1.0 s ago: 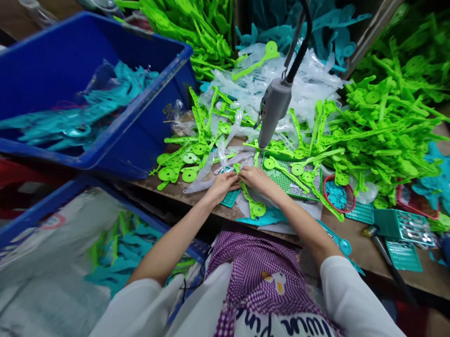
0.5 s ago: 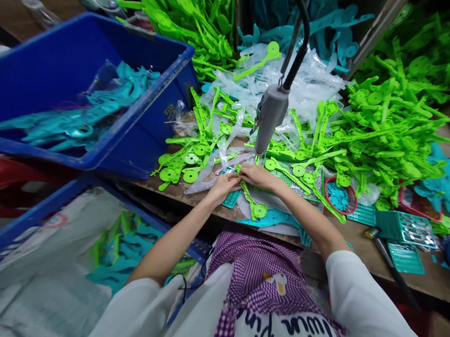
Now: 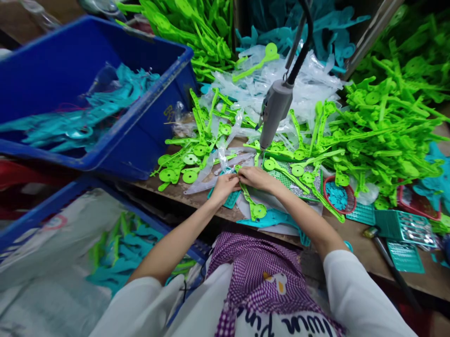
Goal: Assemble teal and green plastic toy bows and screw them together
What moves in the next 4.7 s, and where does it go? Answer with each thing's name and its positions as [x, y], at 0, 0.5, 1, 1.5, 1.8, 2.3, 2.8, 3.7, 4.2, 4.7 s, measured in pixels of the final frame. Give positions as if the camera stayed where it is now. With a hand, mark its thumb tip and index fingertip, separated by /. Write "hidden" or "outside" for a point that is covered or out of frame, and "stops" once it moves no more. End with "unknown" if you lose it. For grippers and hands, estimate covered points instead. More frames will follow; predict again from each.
left hand: [241, 179]/[243, 177] [241, 176]/[241, 175] [242, 187]/[235, 175] [242, 188]/[237, 176] [242, 187]/[236, 176] [242, 187]/[237, 176] [243, 188]/[236, 175] [241, 188]/[233, 175] [243, 189]/[233, 173] [246, 193]/[236, 174]
right hand: [239, 178]/[238, 180] [253, 198]/[252, 196] [252, 191]/[249, 190] [246, 193]/[245, 194] [246, 195]/[245, 195] [245, 193]/[246, 194] [249, 197]/[246, 197] [249, 195]/[248, 196] [252, 170]/[251, 172] [247, 195]/[247, 196]

